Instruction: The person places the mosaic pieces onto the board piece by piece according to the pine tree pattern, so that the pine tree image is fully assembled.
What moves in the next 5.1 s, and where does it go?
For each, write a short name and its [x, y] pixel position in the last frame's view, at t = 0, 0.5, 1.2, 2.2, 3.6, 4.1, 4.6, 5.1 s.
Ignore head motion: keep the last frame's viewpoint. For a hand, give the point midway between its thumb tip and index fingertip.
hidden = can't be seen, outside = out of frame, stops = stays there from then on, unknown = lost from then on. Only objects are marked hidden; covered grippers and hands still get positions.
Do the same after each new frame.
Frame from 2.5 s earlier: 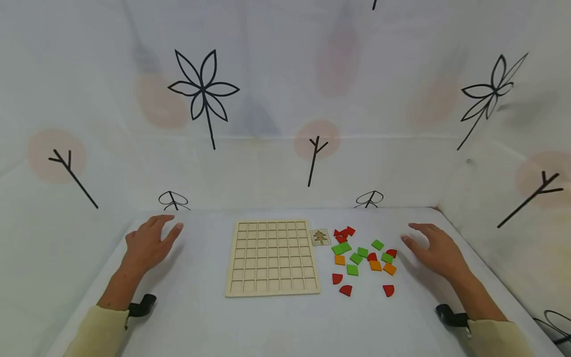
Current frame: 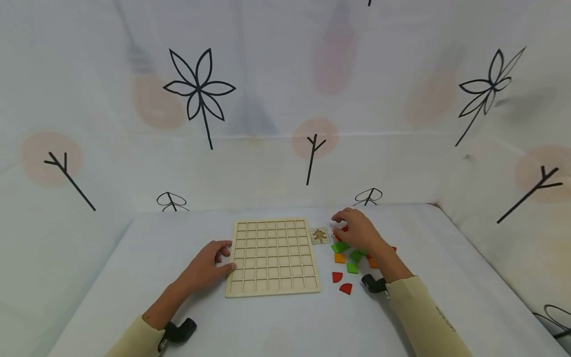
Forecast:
red triangle mosaic piece: hidden [335, 230] [334, 230] [333, 232] [324, 224] [311, 223] [293, 224] [279, 224]
right hand: [340, 226] [341, 230] [340, 232] [341, 234] [334, 224] [320, 221] [302, 221] [287, 221]

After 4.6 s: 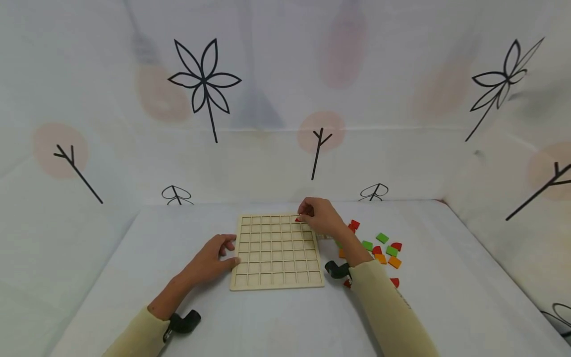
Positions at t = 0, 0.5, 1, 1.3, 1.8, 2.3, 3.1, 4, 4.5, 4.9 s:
red triangle mosaic piece: [298, 219] [284, 219] [275, 217] stops
right hand: [307, 217] [292, 216] [283, 215] [281, 217] [282, 217] [282, 217] [282, 216] [298, 215] [322, 222] [343, 219]

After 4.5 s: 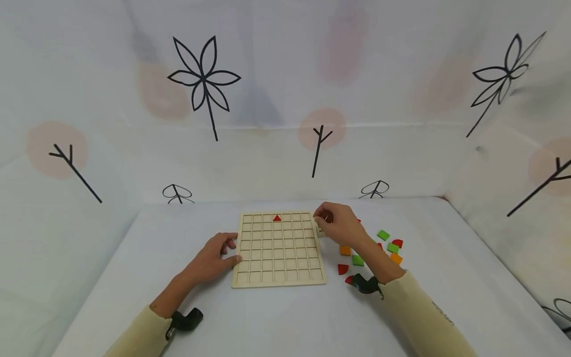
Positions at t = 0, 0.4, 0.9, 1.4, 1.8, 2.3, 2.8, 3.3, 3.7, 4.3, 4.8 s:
red quarter-circle mosaic piece: [360, 220] [360, 220] [360, 220] [360, 220] [358, 222] [362, 226] [361, 224] [350, 218] [336, 216] [314, 214] [296, 218]
right hand: [323, 220] [344, 216] [365, 215] [365, 223] [365, 225] [370, 230] [369, 226] [358, 220] [345, 218] [322, 216] [304, 218]

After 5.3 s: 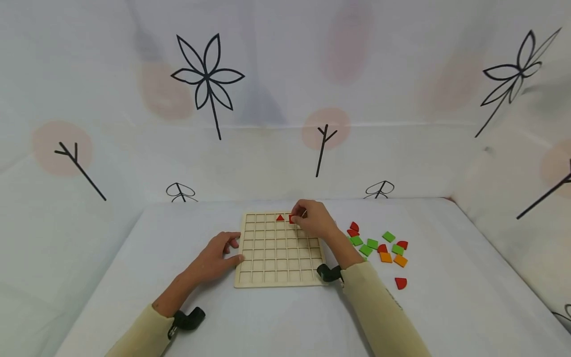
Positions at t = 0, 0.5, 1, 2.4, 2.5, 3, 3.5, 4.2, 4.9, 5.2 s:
right hand: [300, 218] [295, 221] [297, 223] [298, 222] [300, 221] [327, 217] [345, 213] [360, 219] [364, 230] [362, 229]

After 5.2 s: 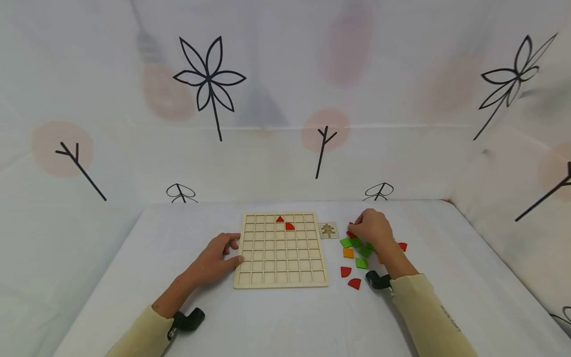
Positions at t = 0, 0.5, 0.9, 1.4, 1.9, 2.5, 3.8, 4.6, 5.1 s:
red quarter-circle mosaic piece: [352, 226] [350, 225] [348, 223] [341, 221] [326, 219] [310, 219] [277, 223] [269, 227] [269, 226]
right hand: [361, 230] [360, 229] [357, 226] [350, 219] [335, 216] [319, 214] [285, 221] [277, 223] [277, 224]

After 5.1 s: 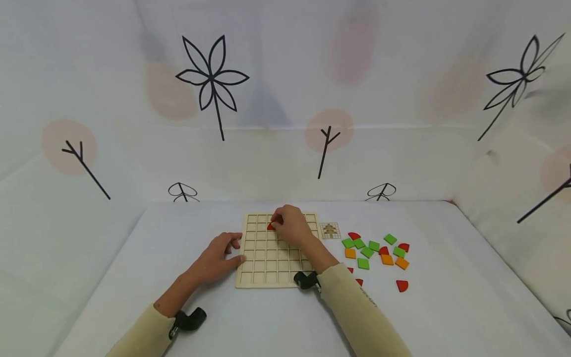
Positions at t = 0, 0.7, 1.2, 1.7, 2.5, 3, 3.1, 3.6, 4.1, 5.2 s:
right hand: [279, 224] [279, 223] [285, 224] [290, 227] [305, 232] [316, 235] [319, 235] [328, 232] [339, 230] [355, 245]

